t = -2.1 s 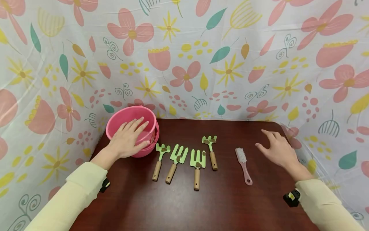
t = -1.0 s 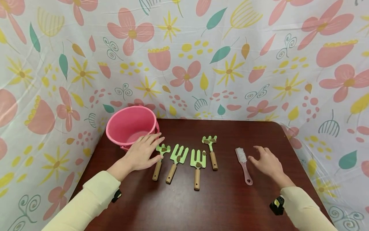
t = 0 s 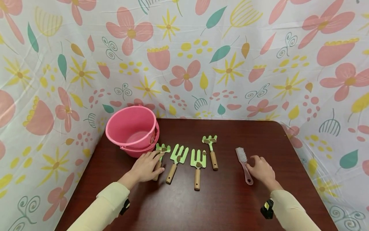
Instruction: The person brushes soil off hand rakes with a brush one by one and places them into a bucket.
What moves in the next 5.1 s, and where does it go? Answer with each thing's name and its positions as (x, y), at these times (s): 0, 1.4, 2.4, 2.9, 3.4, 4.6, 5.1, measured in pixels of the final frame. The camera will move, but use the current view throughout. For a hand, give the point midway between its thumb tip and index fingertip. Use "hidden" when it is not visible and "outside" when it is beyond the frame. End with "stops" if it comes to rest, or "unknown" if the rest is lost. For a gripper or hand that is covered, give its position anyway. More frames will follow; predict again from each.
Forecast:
left hand: (169, 161) (165, 165) (164, 165) (165, 165) (165, 167) (159, 165) (157, 164)
right hand: (254, 162) (253, 168) (256, 169) (253, 166) (253, 168) (251, 170) (253, 166)

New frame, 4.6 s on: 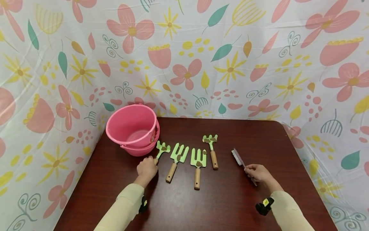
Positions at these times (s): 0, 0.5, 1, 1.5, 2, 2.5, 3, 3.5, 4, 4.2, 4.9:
green hand rake with wooden handle: (157, 158) (156, 157) (159, 156) (164, 156) (171, 158) (178, 160) (183, 162) (185, 162) (186, 161) (185, 160) (184, 158)
pink scrub brush: (243, 164) (245, 162) (244, 158) (236, 155) (221, 153) (208, 152) (203, 154) (201, 156) (202, 156) stops
left hand: (160, 164) (158, 163) (160, 162) (165, 162) (173, 163) (179, 165) (184, 166) (186, 166) (187, 164) stops
right hand: (252, 170) (253, 166) (252, 162) (245, 159) (230, 157) (218, 156) (213, 159) (211, 160) (212, 159) (212, 161) (211, 164)

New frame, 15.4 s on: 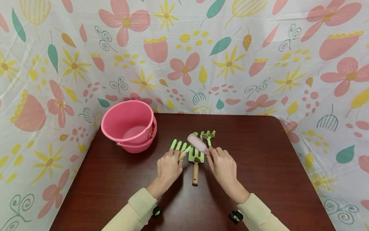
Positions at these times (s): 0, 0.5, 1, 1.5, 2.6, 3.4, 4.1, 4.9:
green hand rake with wooden handle: (185, 152) (185, 152) (185, 151) (184, 151) (182, 151) (183, 151) (178, 146) (182, 149)
pink scrub brush: (204, 148) (205, 150) (206, 151) (207, 153) (205, 156) (205, 153) (208, 156) (204, 150)
left hand: (186, 157) (186, 157) (185, 157) (184, 156) (182, 156) (183, 156) (179, 152) (184, 154)
right hand: (214, 153) (216, 156) (217, 158) (219, 159) (217, 160) (216, 159) (218, 160) (216, 156)

